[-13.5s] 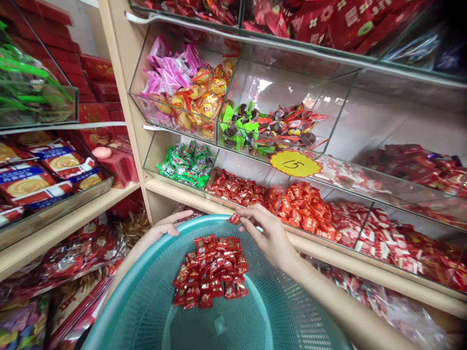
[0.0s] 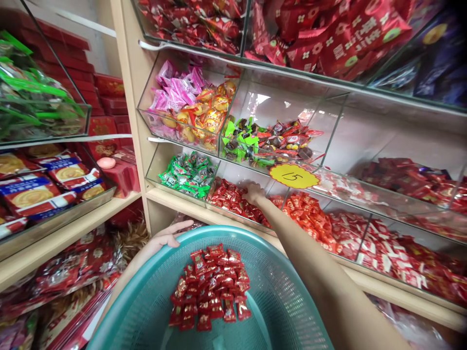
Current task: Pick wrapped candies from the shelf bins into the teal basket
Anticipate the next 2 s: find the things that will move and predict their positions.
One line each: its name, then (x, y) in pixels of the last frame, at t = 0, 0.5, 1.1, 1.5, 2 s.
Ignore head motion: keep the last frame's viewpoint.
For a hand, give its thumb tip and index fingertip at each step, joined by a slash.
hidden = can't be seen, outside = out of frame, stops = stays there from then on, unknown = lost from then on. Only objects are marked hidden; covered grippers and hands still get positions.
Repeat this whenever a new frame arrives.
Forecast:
red wrapped candy: hidden (236, 188) (232, 223) (236, 234) (235, 250)
right hand: (245, 195)/(244, 189) (235, 193)/(235, 190) (233, 229)/(232, 215) (236, 237)/(234, 224) (234, 260)/(233, 244)

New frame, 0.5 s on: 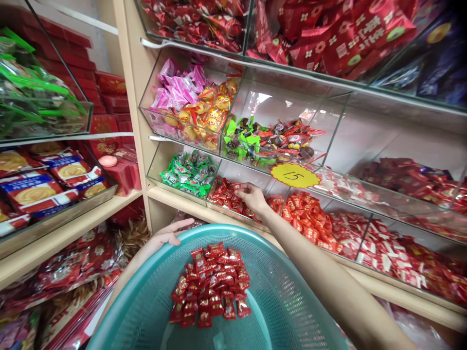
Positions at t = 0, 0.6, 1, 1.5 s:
red wrapped candy: (236, 187) (233, 221) (237, 232) (235, 249)
right hand: (235, 192)/(236, 189) (234, 227)/(233, 214) (236, 235)/(235, 222) (235, 258)/(233, 243)

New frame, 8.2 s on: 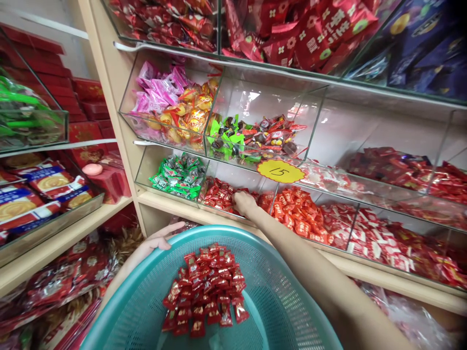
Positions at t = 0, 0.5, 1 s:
red wrapped candy: hidden (236, 204) (209, 223)
right hand: (236, 206)/(234, 205) (240, 201)/(239, 207) (222, 224)/(221, 229)

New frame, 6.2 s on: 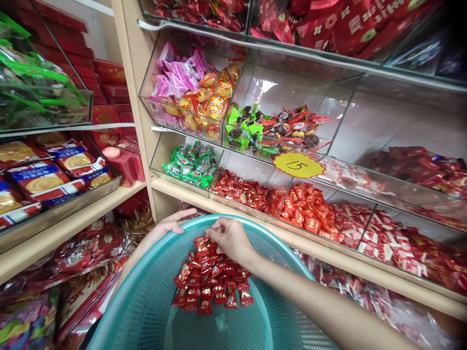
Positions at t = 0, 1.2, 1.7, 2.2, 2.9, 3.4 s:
teal plastic basket: (216, 297) hidden hidden (219, 284) (218, 292) (219, 291)
red wrapped candy: hidden hidden hidden (239, 186) (218, 221) (225, 225)
right hand: (206, 230)/(212, 236) (245, 194)/(242, 196) (243, 193)/(240, 196) (243, 183)/(241, 186) (228, 215)/(228, 214) (231, 220)/(232, 220)

